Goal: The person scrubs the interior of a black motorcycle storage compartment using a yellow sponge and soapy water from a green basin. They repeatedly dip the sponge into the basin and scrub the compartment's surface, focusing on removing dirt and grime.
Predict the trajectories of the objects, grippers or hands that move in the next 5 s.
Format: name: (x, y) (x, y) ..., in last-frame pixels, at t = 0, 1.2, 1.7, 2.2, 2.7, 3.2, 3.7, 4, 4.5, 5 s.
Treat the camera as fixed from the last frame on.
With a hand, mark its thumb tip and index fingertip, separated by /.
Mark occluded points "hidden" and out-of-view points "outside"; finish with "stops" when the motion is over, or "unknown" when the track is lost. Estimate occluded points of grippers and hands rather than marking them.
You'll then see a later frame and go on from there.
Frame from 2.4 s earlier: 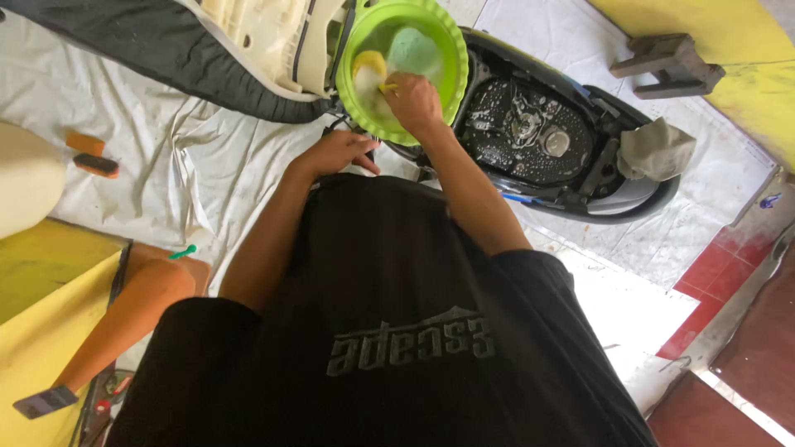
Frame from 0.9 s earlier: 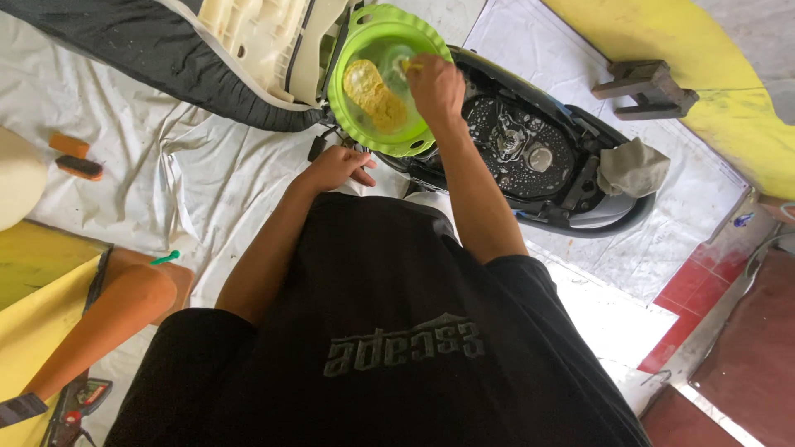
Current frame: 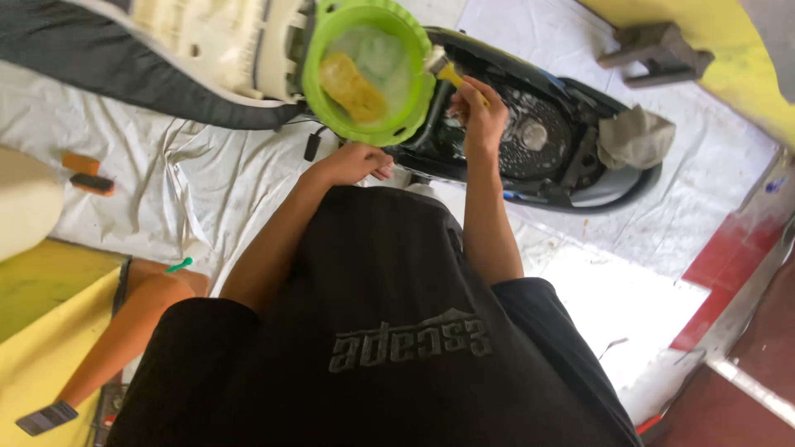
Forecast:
small yellow-handled paintbrush: (451, 75) (574, 130) (579, 156) (543, 172) (537, 184) (567, 165) (603, 198) (583, 185) (593, 174) (591, 163)
grey cloth rag: (635, 138) (635, 138) (635, 138) (635, 138) (635, 138) (635, 138) (651, 148) (645, 186) (645, 178) (625, 163)
left hand: (389, 159)/(387, 168) (450, 164)/(427, 136) (471, 159)/(452, 139) (470, 170)/(450, 151) (463, 173)/(448, 153) (522, 151)/(511, 132) (643, 177)/(681, 144) (650, 192)/(671, 179) (645, 194)/(678, 179) (629, 186)/(648, 180)
right hand: (465, 86)/(462, 78) (579, 141)/(577, 136) (587, 170)/(585, 166) (555, 183)/(556, 181) (555, 197)/(556, 197) (576, 177)/(576, 178) (607, 198)/(597, 199) (593, 204)/(584, 202) (600, 200)/(588, 206) (596, 192)/(585, 196)

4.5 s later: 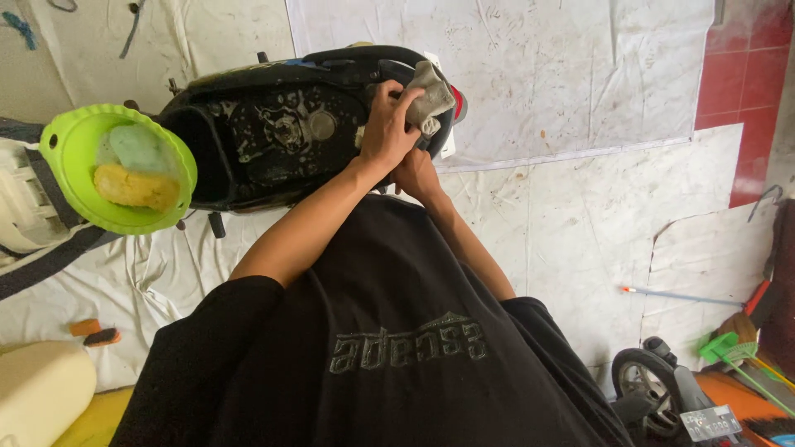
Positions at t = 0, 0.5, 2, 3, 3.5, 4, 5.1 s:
small yellow-handled paintbrush: (360, 138) (356, 126) (377, 139) (100, 183) (110, 178) (183, 137) (378, 95)
grey cloth rag: (430, 97) (415, 90) (466, 72) stops
left hand: (415, 126)/(422, 93) (401, 126)/(418, 105) (243, 202)/(226, 178) (141, 242)/(170, 250) (130, 241)/(159, 251) (166, 216)/(182, 226) (291, 189)/(252, 177)
right hand: (388, 157)/(387, 167) (382, 150)/(381, 157) (382, 149)/(386, 141) (96, 173)/(91, 165) (110, 176)/(108, 170) (197, 136)/(202, 135) (375, 102)/(375, 93)

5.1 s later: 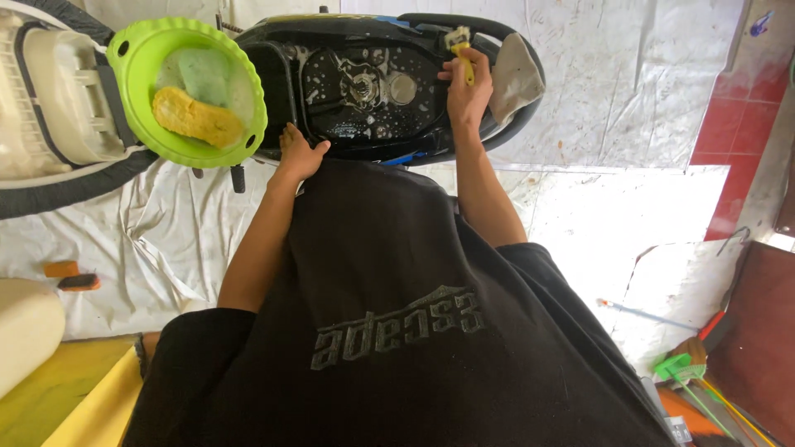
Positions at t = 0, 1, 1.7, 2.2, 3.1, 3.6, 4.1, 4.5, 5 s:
small yellow-handled paintbrush: (463, 53) (457, 47) (456, 44) (458, 40) (463, 43) (474, 35) (470, 41) (454, 43) (246, 97)
right hand: (459, 59)/(459, 50) (452, 43)/(447, 46) (469, 41)/(461, 38) (470, 36)/(463, 43) (468, 40)/(468, 48) (479, 32)/(477, 39) (475, 32)/(473, 43) (462, 31)/(462, 41) (252, 103)/(245, 88)

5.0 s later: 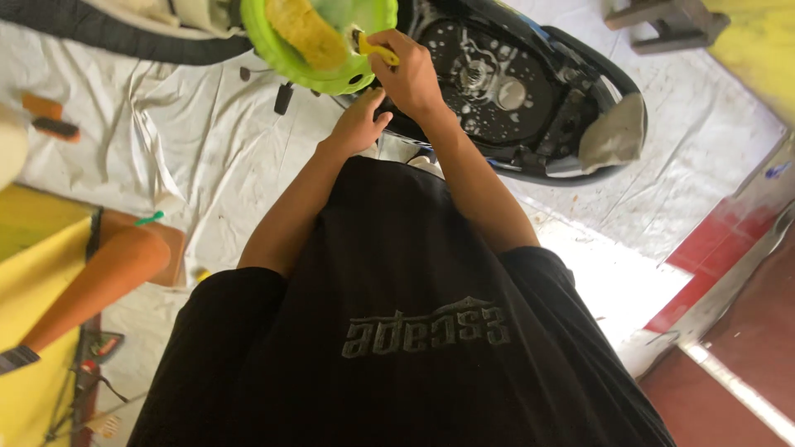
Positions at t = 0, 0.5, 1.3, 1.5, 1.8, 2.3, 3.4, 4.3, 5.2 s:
small yellow-handled paintbrush: (371, 47) (305, 30) (501, 107) (534, 171) (556, 173) hidden (552, 192) (556, 182) (561, 195)
left hand: (389, 117)/(380, 86) (317, 116)/(325, 120) (379, 105)/(381, 102) (390, 99)/(388, 82) (399, 108)/(393, 81) (411, 129)/(399, 86) (413, 133)/(406, 90) (410, 133)/(398, 83) (414, 129)/(394, 88)
right hand: (374, 56)/(375, 38) (305, 38)/(301, 27) (498, 109)/(500, 107) (534, 169)/(534, 171) (561, 167)/(558, 171) unknown

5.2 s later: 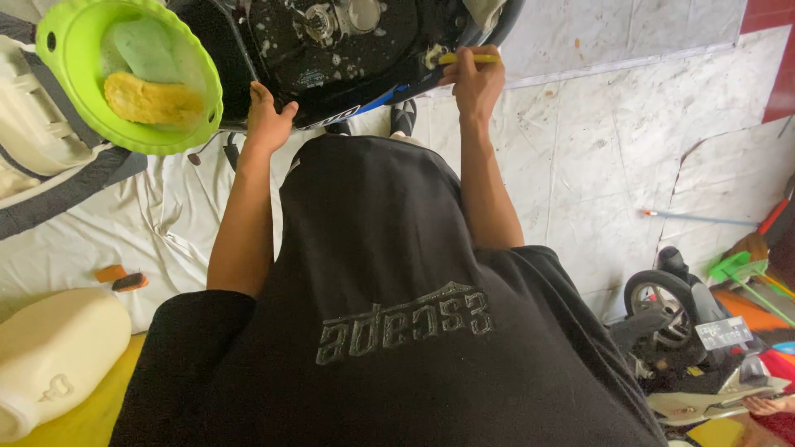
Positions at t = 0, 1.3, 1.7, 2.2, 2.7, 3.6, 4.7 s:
small yellow-handled paintbrush: (460, 58) (441, 57) (433, 64) (436, 61) (441, 54) (462, 47) (460, 40)
right hand: (465, 44)/(462, 51) (441, 50)/(441, 56) (440, 49)/(443, 59) (437, 46)/(438, 52) (455, 45)/(451, 51) (466, 39)/(466, 46) (467, 23)/(466, 44)

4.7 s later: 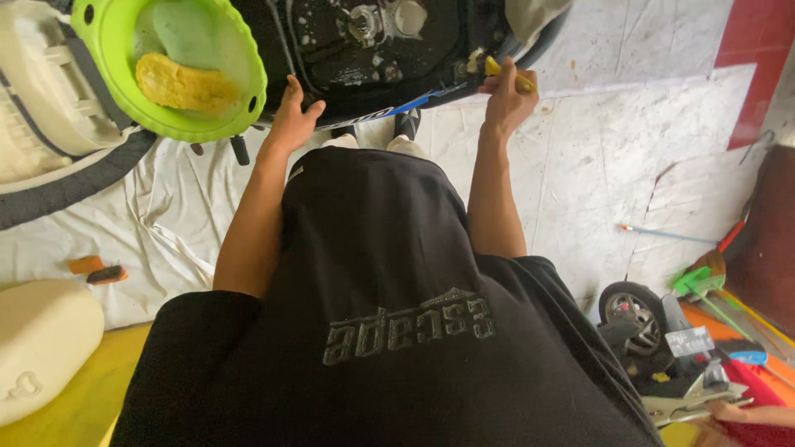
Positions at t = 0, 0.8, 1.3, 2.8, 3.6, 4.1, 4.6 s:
small yellow-handled paintbrush: (498, 71) (210, 87) hidden outside outside outside outside
left hand: (322, 103)/(289, 75) (286, 139)/(269, 117) (270, 168)/(261, 159) (348, 106)/(303, 79) stops
right hand: (508, 57)/(503, 75) (206, 93)/(204, 78) unknown

